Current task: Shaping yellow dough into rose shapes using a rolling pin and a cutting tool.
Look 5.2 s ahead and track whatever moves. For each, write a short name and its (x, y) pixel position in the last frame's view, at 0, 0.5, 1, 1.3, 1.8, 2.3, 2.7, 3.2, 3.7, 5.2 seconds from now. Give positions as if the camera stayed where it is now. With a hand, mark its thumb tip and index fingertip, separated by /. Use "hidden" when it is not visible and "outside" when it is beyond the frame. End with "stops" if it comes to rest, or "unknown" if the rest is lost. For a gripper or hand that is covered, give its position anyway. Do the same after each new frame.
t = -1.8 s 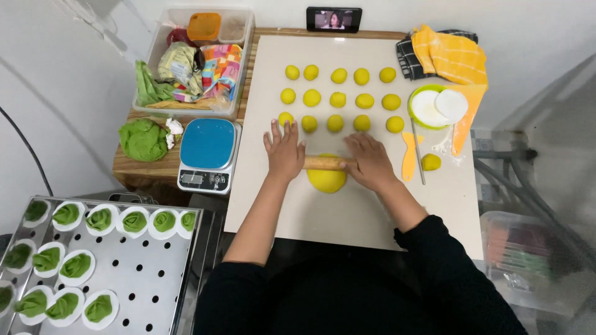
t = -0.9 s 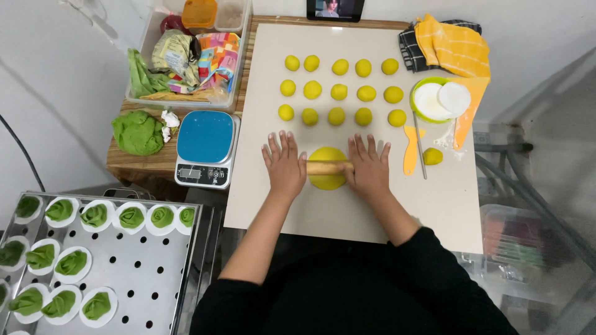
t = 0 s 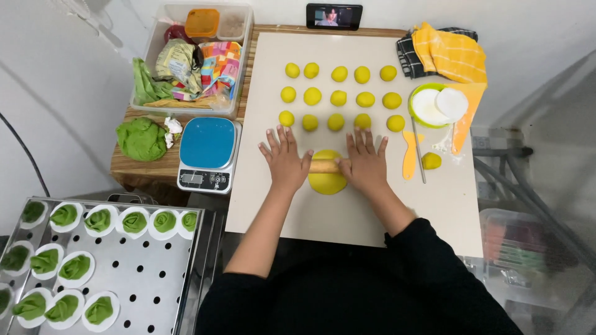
wooden rolling pin: (324, 166) (327, 181) (334, 165) (333, 163) (331, 159) (346, 146) stops
left hand: (311, 150)/(288, 131) (316, 185)/(291, 159) (319, 155)/(295, 132) (313, 149)/(297, 129) (310, 152)/(296, 134) (309, 156)/(298, 135) (314, 159)/(310, 144) (314, 159)/(311, 146) (319, 162)/(315, 151) (324, 163)/(323, 160)
right hand: (337, 158)/(349, 136) (339, 188)/(350, 159) (349, 183)/(359, 159) (350, 181)/(358, 157) (347, 167)/(353, 148) (361, 160)/(370, 149) (361, 160)/(370, 149) (359, 158)/(369, 146) (360, 157)/(368, 147) (359, 158)/(363, 146)

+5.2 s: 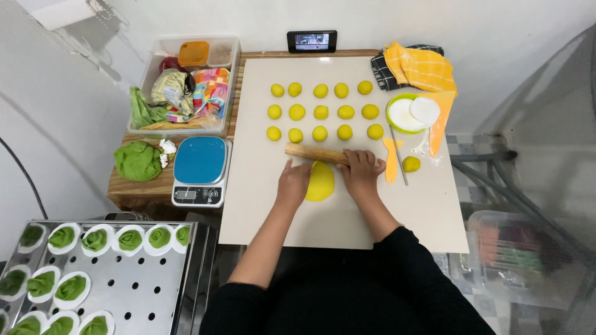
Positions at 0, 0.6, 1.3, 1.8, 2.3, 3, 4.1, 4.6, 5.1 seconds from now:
wooden rolling pin: (331, 156) (333, 158) (334, 156) (327, 166) (317, 185) (316, 185) (317, 174) (349, 168) (353, 163)
left hand: (310, 172)/(309, 169) (320, 177)/(320, 171) (314, 203)/(294, 178) (292, 179)/(280, 161) (297, 178)/(290, 159) (299, 171)/(286, 155) (306, 156)/(285, 137) (299, 182)/(283, 166) (306, 172)/(304, 166)
right hand: (343, 165)/(345, 153) (343, 166)/(347, 153) (342, 165)/(348, 153) (340, 175)/(340, 161) (325, 190)/(335, 166) (328, 180)/(335, 165) (324, 164)/(331, 144) (355, 181)/(363, 166) (360, 174)/(366, 161)

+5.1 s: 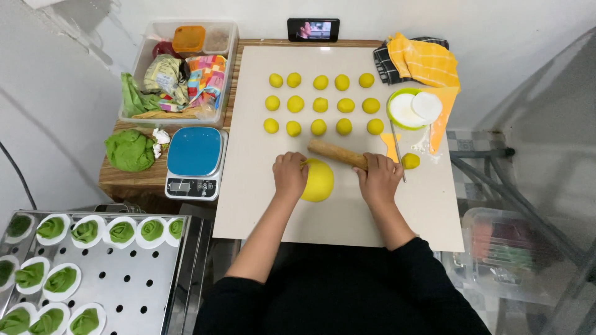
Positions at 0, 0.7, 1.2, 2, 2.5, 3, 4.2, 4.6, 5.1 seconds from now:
left hand: (304, 165)/(303, 160) (294, 178)/(293, 167) (311, 201)/(286, 176) (311, 200)/(286, 176) (311, 200)/(287, 177) (304, 196)/(280, 176) (284, 202)/(266, 179) stops
right hand: (359, 170)/(366, 156) (338, 181)/(343, 160) (327, 196)/(331, 176) (410, 171)/(419, 149) (411, 155)/(419, 136) (423, 140)/(425, 125) (317, 234)/(316, 190) (285, 223)/(283, 189) (303, 210)/(310, 172)

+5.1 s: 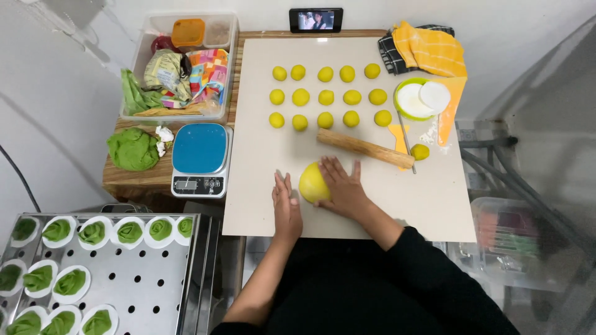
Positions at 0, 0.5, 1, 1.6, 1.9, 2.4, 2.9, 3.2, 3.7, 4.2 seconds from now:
flat yellow dough disc: (320, 183) (320, 183) (320, 183) (320, 183) (320, 183) (321, 185) (326, 189) (327, 190) (333, 196) (335, 186)
left hand: (294, 198)/(275, 174) (294, 199)/(277, 174) (295, 198)/(276, 175) (320, 198)/(300, 177) (309, 183)/(298, 165) (314, 174)/(314, 164) (298, 171)/(293, 158) (320, 197)/(308, 183) (321, 192)/(316, 175) (319, 189)/(305, 169)
right hand: (313, 204)/(319, 166) (327, 234)/(324, 195) (307, 229)/(303, 201) (329, 180)/(331, 164) (323, 166)/(325, 163) (328, 167)/(325, 169) (332, 189)/(327, 182) (333, 182)/(332, 167) (334, 178)/(331, 178) (368, 157)/(371, 145)

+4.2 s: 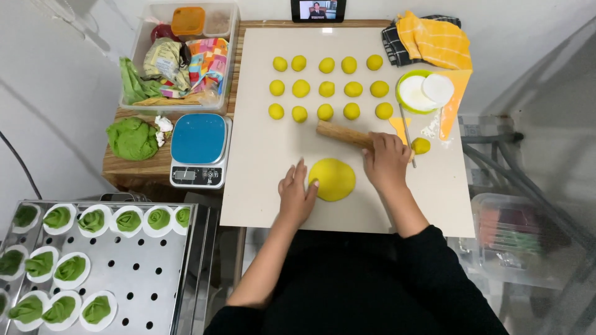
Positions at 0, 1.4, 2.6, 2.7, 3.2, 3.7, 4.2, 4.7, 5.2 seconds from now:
wooden rolling pin: (365, 140) (331, 145) (338, 180) (337, 181) (327, 187) (257, 152) (259, 156) stops
flat yellow dough disc: (332, 180) (335, 157) (335, 177) (334, 177) (339, 171) (347, 172) stops
left hand: (316, 182)/(303, 162) (321, 123)/(300, 105) (333, 184)/(339, 173) (332, 185)/(338, 173) (325, 188)/(330, 183) (260, 163)/(249, 147) (272, 164)/(261, 149) (359, 199)/(336, 161) (363, 196)/(341, 157)
right hand: (367, 150)/(370, 138) (341, 139)/(347, 113) (339, 162)/(337, 158) (340, 162)/(337, 156) (348, 158)/(347, 153) (359, 177)/(365, 161) (390, 168)/(394, 157) stops

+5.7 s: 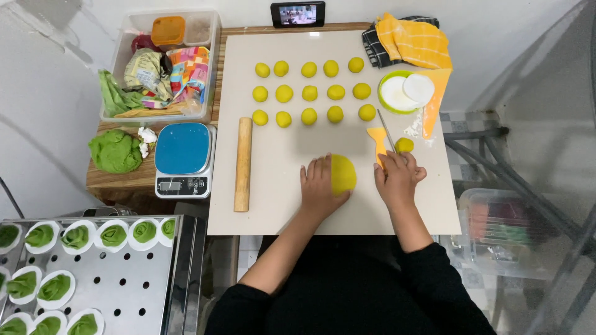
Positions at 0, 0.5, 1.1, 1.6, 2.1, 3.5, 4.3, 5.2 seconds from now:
small orange plastic dough cutter: (380, 147) (379, 147) (377, 147) (375, 147) (370, 149) (380, 167) (344, 173) (341, 177)
left hand: (350, 191)/(329, 156) (352, 186)/(343, 160) (351, 184)/(347, 160) (353, 186)/(343, 159) (352, 186)/(351, 167) (334, 198)/(307, 162) stops
right hand: (379, 165)/(381, 157) (378, 165)/(380, 157) (378, 166)/(379, 158) (376, 164)/(377, 157) (375, 163)/(376, 157) (382, 159)/(383, 160) (337, 173)/(341, 171) (334, 176)/(338, 176)

